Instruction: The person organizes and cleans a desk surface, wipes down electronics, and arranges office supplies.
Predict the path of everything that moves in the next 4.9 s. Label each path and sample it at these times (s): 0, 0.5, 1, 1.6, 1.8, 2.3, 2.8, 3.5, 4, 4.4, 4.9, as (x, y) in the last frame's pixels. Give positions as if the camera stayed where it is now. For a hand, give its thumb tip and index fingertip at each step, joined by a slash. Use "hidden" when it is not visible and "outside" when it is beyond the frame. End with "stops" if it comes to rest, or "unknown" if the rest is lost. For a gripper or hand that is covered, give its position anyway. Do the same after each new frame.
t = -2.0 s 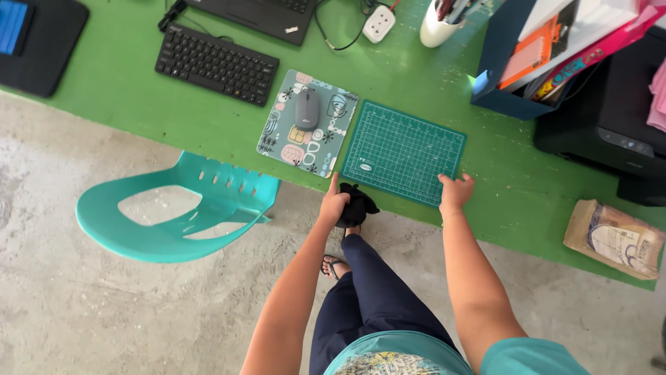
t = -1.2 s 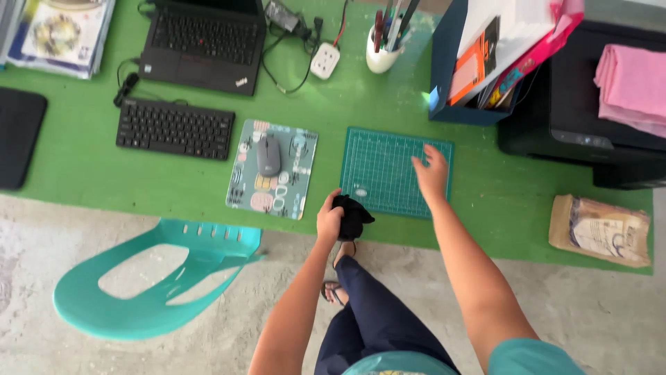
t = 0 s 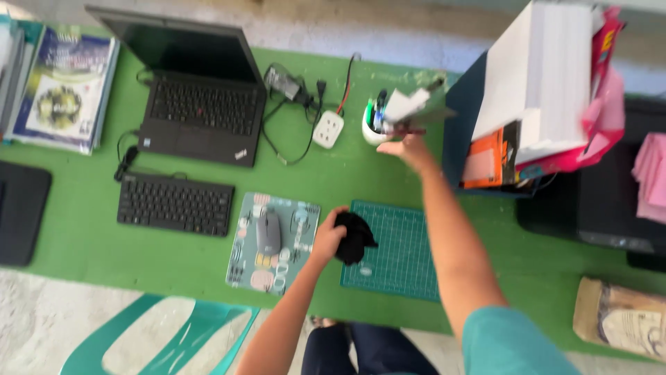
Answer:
black cloth: (355, 237) (351, 235) (342, 240) (348, 250) (348, 252) (342, 260) (348, 283) (354, 286) (352, 288) (371, 305) (344, 312)
metal ruler: hidden (443, 105) (450, 74) (450, 74) (452, 81) (620, 173) (412, 255) (402, 260) (402, 260) (402, 260) (398, 249)
red-handled scissors: (401, 131) (406, 126) (421, 113) (421, 113) (421, 113) (421, 113) (421, 113) (421, 113) (454, 183) (436, 256) (427, 254)
left hand: (343, 230)/(345, 206) (339, 230)/(345, 208) (332, 232)/(342, 211) (336, 243)/(348, 222) (335, 245)/(347, 224) (330, 255)/(343, 233) (337, 274)/(350, 253) (341, 282)/(351, 258) (339, 286)/(349, 261) (360, 297)/(370, 274) (331, 307)/(337, 282)
right hand: (381, 149)/(387, 133) (366, 118)/(417, 107) (392, 148)/(410, 125) (421, 105)/(427, 116) (429, 92)/(434, 103) (568, 159)/(606, 137) (417, 226)/(425, 214) (424, 156)/(432, 150) (456, 234)/(454, 232) (443, 307)/(448, 301) (384, 302)/(387, 296)

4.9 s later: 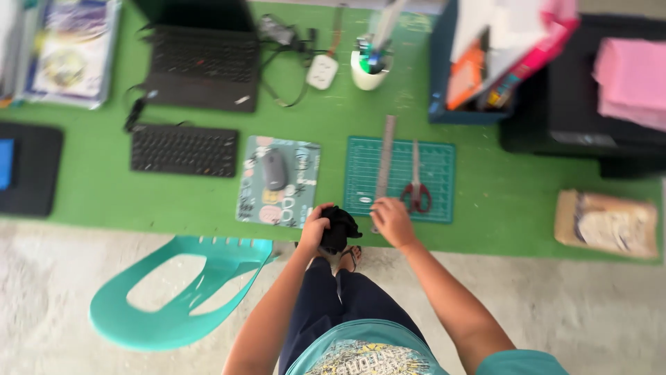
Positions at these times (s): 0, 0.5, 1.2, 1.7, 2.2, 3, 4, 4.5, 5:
black cloth: (338, 229) (242, 273) (37, 327) outside outside outside outside outside outside
gray computer mouse: (274, 169) (274, 169) (260, 165) stops
left hand: (326, 224)/(331, 205) (236, 270)/(236, 247) (56, 318)/(66, 285) outside outside outside outside outside outside
right hand: (374, 213)/(376, 208) (273, 241)/(263, 222) (241, 166)/(248, 156) (30, 259)/(32, 252) outside outside outside outside outside

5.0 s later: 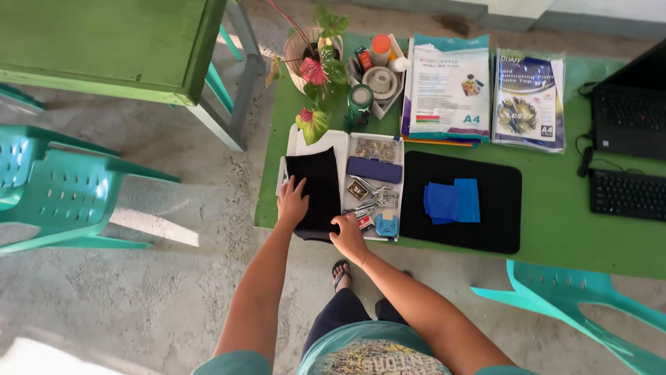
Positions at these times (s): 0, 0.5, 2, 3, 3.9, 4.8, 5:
black cloth: (315, 195) (313, 204) (307, 166) stops
teal plastic chair: (578, 307) (578, 307) (607, 346) (608, 308) (620, 300) stops
left hand: (308, 198)/(305, 178) (333, 183)/(330, 164) (587, 353)/(580, 354) (616, 271)/(604, 283) (656, 162)/(657, 152) outside outside
right hand: (331, 233)/(333, 222) (328, 246)/(328, 237) outside outside outside outside outside

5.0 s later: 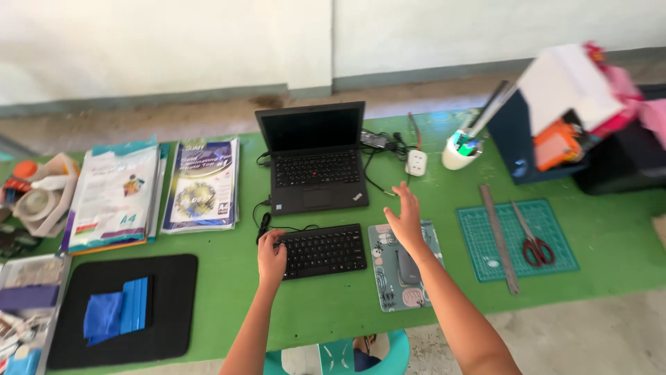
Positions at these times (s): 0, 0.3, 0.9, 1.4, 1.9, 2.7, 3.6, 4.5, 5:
left hand: (282, 244)/(282, 232) (276, 269)/(279, 255) (203, 326)/(203, 308) (225, 322)/(226, 305) (287, 305)/(292, 290) (391, 301)/(401, 289) (222, 347)/(226, 331) outside outside
right hand: (386, 209)/(394, 188) (400, 251)/(413, 227) (406, 343)/(425, 321) (428, 345)/(450, 324) (506, 357)/(536, 341) outside (432, 325)/(442, 304) (297, 326)/(293, 302) (321, 321)/(319, 299)

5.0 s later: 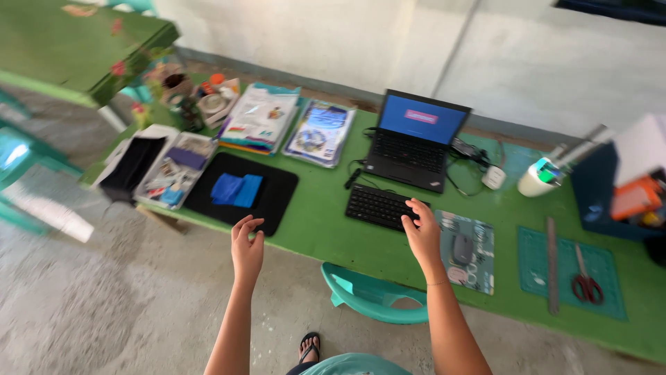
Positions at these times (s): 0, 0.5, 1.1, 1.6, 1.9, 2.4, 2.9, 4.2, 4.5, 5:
left hand: (260, 230)/(262, 220) (341, 221)/(347, 214) (373, 236)/(381, 229) (370, 237)/(377, 229) (368, 238)/(376, 231) (357, 236)/(364, 228) (318, 229)/(323, 221) (285, 216)/(288, 208) (250, 175)/(252, 168) (201, 169)/(200, 159)
right hand: (404, 217)/(408, 202) (481, 282)/(493, 271) (514, 326)/(527, 316) (512, 316)/(523, 305) (513, 317)/(525, 305) (503, 300)/(512, 289) (462, 257)/(468, 245) (381, 213)/(384, 202) (294, 180)/(300, 172) (269, 182)/(278, 181)

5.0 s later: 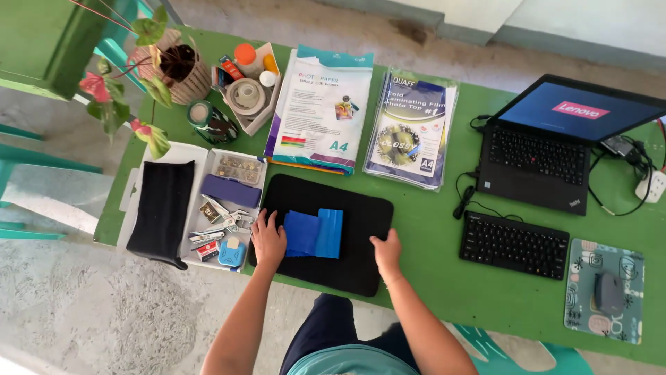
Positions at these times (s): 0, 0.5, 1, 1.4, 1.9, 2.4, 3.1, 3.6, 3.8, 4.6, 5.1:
large black pad: (323, 233) (375, 239) (374, 232) stops
blue cloth: (301, 233) (301, 233) (352, 241) (353, 242) (356, 234) stops
blue plastic squeegee: (329, 233) (329, 233) (381, 235) (378, 240) (373, 231) stops
teal and white photo paper pack: (324, 108) (324, 108) (324, 108) (324, 108) (324, 108) (321, 99) (297, 108) (300, 211) (301, 219) (298, 212) (298, 212)
left hand: (282, 228)/(276, 212) (317, 232)/(320, 216) (338, 231)/(333, 216) (343, 234)/(337, 213) (335, 216)/(327, 200) (285, 140)/(270, 126) (273, 153)/(277, 147) (262, 237)/(252, 220) (259, 245)/(248, 232) (280, 124)/(266, 114) (284, 119)/(279, 118)
right hand: (374, 235)/(384, 230) (423, 239)/(440, 233) (374, 237)/(392, 212) (378, 234)/(406, 214) (360, 186)/(374, 169) (328, 114)/(343, 112) (320, 127)/(331, 123) (312, 217)/(323, 205) (317, 222)/(327, 205) (328, 130)/(347, 122) (340, 123)/(346, 123)

